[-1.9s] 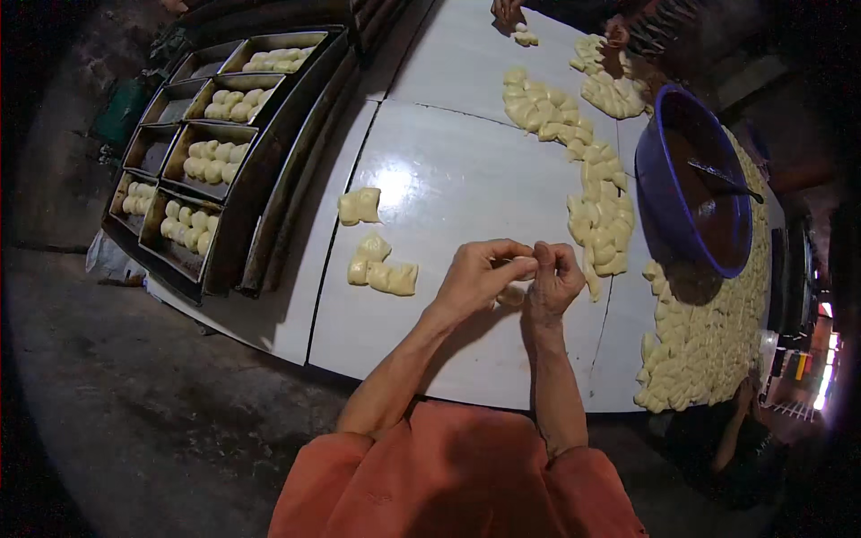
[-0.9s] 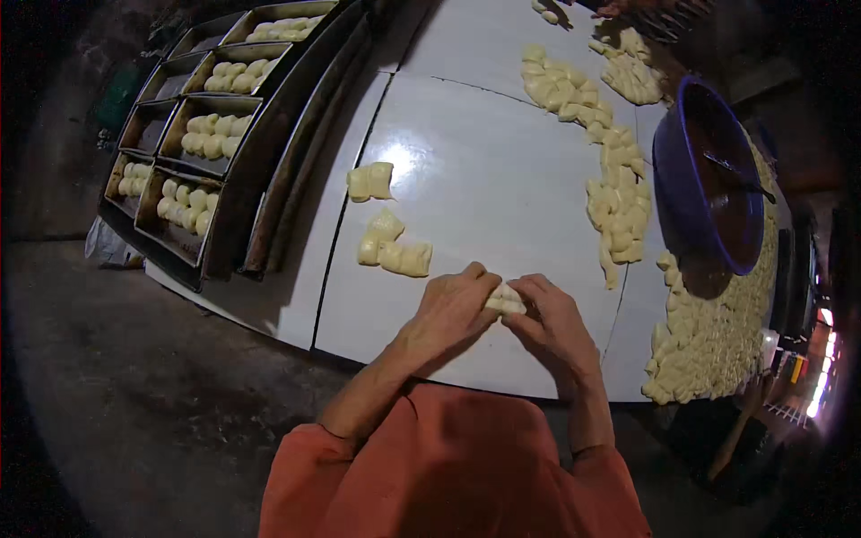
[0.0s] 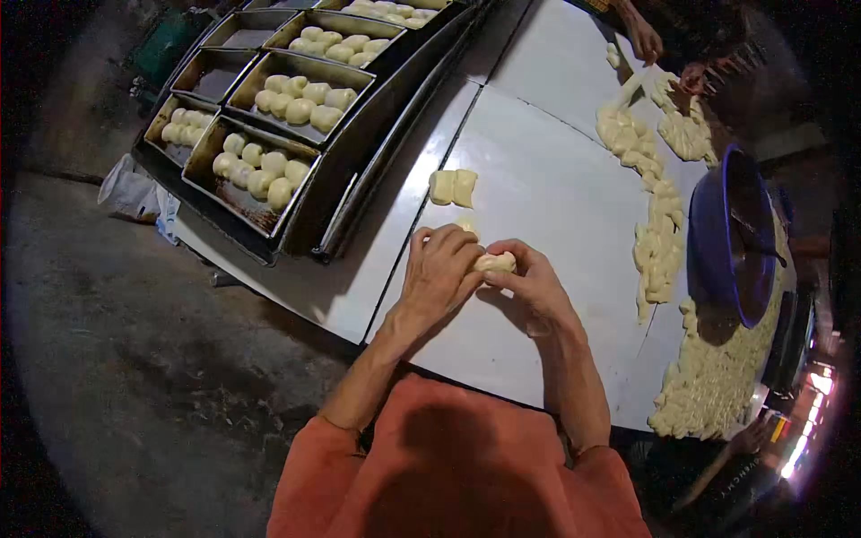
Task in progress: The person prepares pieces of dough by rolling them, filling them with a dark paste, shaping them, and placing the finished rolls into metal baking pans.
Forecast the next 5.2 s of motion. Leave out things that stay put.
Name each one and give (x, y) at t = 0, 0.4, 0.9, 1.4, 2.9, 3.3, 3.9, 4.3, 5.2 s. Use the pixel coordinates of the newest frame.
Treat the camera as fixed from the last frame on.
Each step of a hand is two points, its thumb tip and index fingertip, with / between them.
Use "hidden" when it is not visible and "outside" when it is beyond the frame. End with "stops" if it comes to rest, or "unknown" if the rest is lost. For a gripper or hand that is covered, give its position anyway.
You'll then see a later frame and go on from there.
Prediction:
pale dough piece: (496, 264) (532, 287) (567, 288) hidden (709, 268) (625, 265) (608, 270) (620, 287) (586, 317)
left hand: (486, 278)/(483, 255) (490, 281)/(496, 260) (564, 307)/(558, 268) (654, 334)/(663, 273) (665, 279)/(660, 273) (611, 257)/(612, 255) (608, 254)/(603, 249) (607, 290)/(612, 280) (540, 297)/(540, 275)
right hand: (490, 267)/(492, 249) (525, 301)/(528, 291) (575, 288)/(568, 270) (622, 298)/(628, 285) (720, 248)/(715, 248) (614, 284)/(628, 250) (610, 281)/(609, 260) (615, 276)/(618, 281) (586, 318)/(591, 302)

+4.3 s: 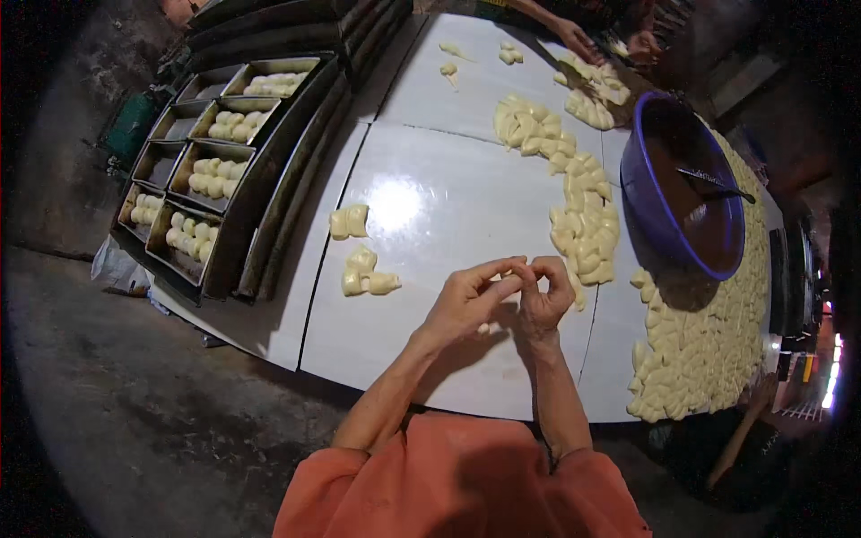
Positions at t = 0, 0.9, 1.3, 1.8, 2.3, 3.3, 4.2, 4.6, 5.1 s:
pale dough piece: (523, 276) (499, 314) hidden hidden hidden hidden hidden hidden hidden
pale dough piece: (382, 282) (382, 282) (368, 281) (439, 250) (419, 252) (423, 264) (472, 269) (542, 263) (679, 202)
pale dough piece: (361, 260) (361, 260) (361, 260) (361, 260) (380, 256) hidden (392, 270) stops
left hand: (512, 282)/(521, 271) (443, 303)/(441, 283) (363, 286)/(359, 273) (367, 289)/(358, 271) (359, 299)/(354, 276) (409, 273)/(405, 262) (459, 256)/(473, 259) (569, 291)/(544, 216) (553, 279)/(550, 251)
right hand: (518, 266)/(527, 271) (500, 315)/(506, 299) (377, 286)/(375, 269) (427, 247)/(430, 248) (418, 242)/(409, 241) (409, 265)/(411, 265) (478, 262)/(473, 256) (559, 252)/(556, 245) (697, 189)/(691, 192)

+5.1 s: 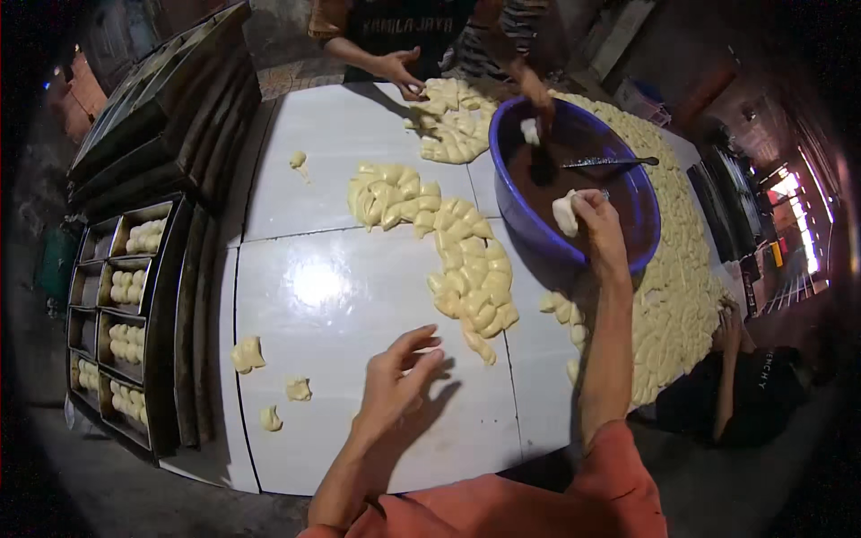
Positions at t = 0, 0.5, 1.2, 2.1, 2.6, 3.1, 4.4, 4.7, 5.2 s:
pale dough piece: (566, 213) (559, 223) (377, 348) (347, 374) (377, 371) (412, 374) hidden hidden hidden
left hand: (442, 356)/(434, 326) (439, 369)/(436, 353) (353, 349)/(365, 345) (334, 359)/(342, 352) (371, 373)/(380, 361) (396, 383)/(371, 353) (283, 410)/(274, 400) (289, 411)/(285, 399) (294, 415)/(284, 399)
right hand: (583, 191)/(578, 196) (555, 208)/(554, 214) (375, 359)/(376, 335) (358, 386)/(347, 371) (371, 348)/(379, 351) (423, 377)/(417, 363) (294, 372)/(295, 364) (276, 407)/(282, 401) (292, 406)/(291, 401)

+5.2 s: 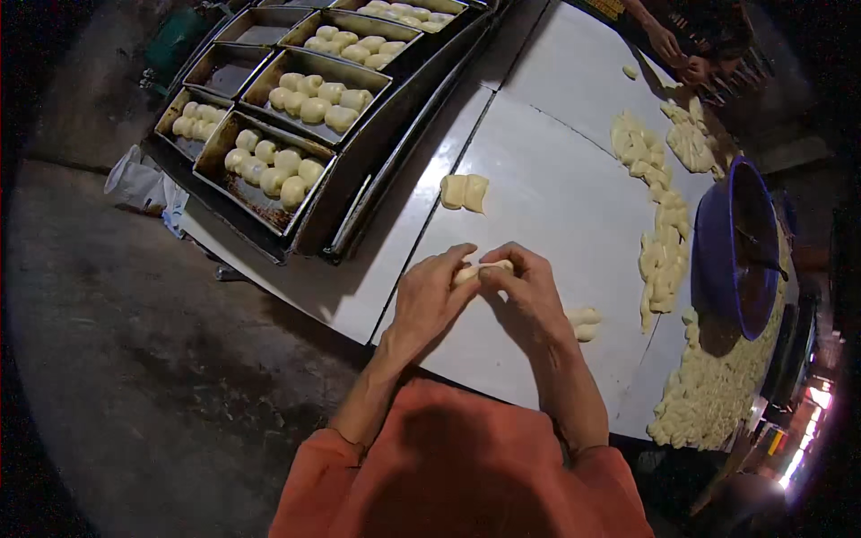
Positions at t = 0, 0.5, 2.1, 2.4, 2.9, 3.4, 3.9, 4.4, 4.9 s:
pale dough piece: (496, 269) (547, 274) hidden (733, 264) (635, 270) (597, 247) (599, 260) (604, 300) (613, 323)
left hand: (477, 280)/(470, 259) (480, 287)/(468, 239) (623, 328)/(622, 304) (633, 326)/(628, 309) (630, 261)/(636, 266) (599, 251)/(591, 242) (608, 264)/(602, 255) (615, 302)/(623, 294) (608, 294)/(603, 282)
right hand: (487, 270)/(482, 265) (558, 278)/(556, 264) (704, 258)/(703, 259) (744, 252)/(739, 254) (668, 267)/(662, 250) (608, 258)/(607, 249) (597, 288)/(601, 267) (615, 285)/(623, 292) (627, 331)/(627, 318)

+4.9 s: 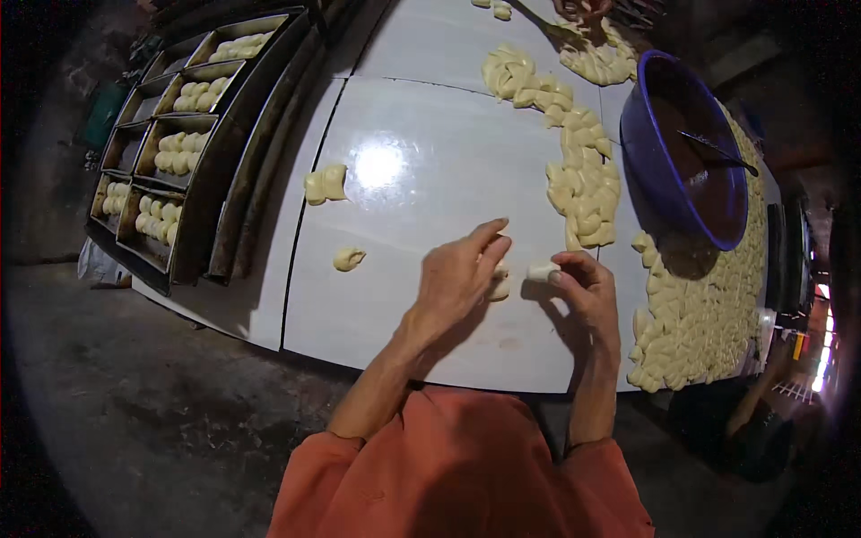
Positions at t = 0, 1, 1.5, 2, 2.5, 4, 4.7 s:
pale dough piece: (334, 182) (335, 183) (373, 194) (418, 218) (429, 221) hidden (583, 187)
pale dough piece: (315, 187) (324, 189) (354, 202) (353, 202) (345, 204) stops
left hand: (503, 241)/(502, 229) (334, 195)/(330, 176) (365, 211)/(361, 196) (377, 214)/(376, 197) (432, 236)/(442, 215) (524, 244)/(517, 223) (561, 182)/(583, 192)
right hand: (551, 276)/(551, 262) (334, 189)/(344, 171) (370, 205)/(373, 193) (427, 221)/(422, 213) (436, 230)/(433, 197) (647, 171)/(646, 170) (604, 163)/(591, 159)

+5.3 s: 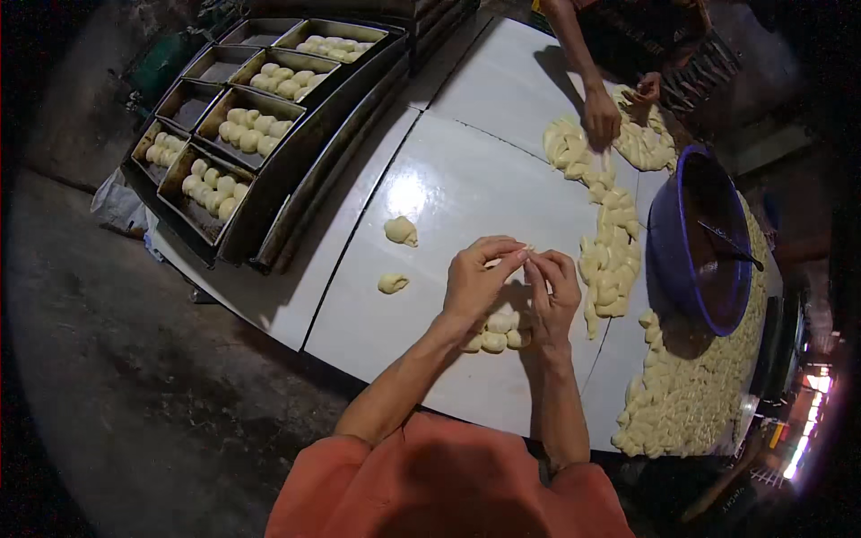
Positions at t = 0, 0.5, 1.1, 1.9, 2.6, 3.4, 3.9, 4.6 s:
pale dough piece: (527, 253) (529, 262) (542, 289) (538, 328) hidden hidden hidden hidden
bunch of dough rolls: (498, 332) (498, 332) (498, 332) (524, 334) (495, 332) (163, 98) (201, 113) (184, 103)
left hand: (521, 253)/(520, 247) (531, 262)/(531, 254) (537, 284)/(536, 282) (523, 361)/(539, 294) (496, 337)/(496, 319) (174, 114)/(187, 91) (205, 124)/(215, 104) (129, 195)/(133, 153)
right hand: (527, 267)/(527, 256) (531, 281)/(532, 258) (548, 288)/(551, 293) (528, 357)/(538, 317) (509, 346)/(515, 323) (172, 107)/(198, 94) (208, 128)/(215, 101) (403, 243)/(428, 210)

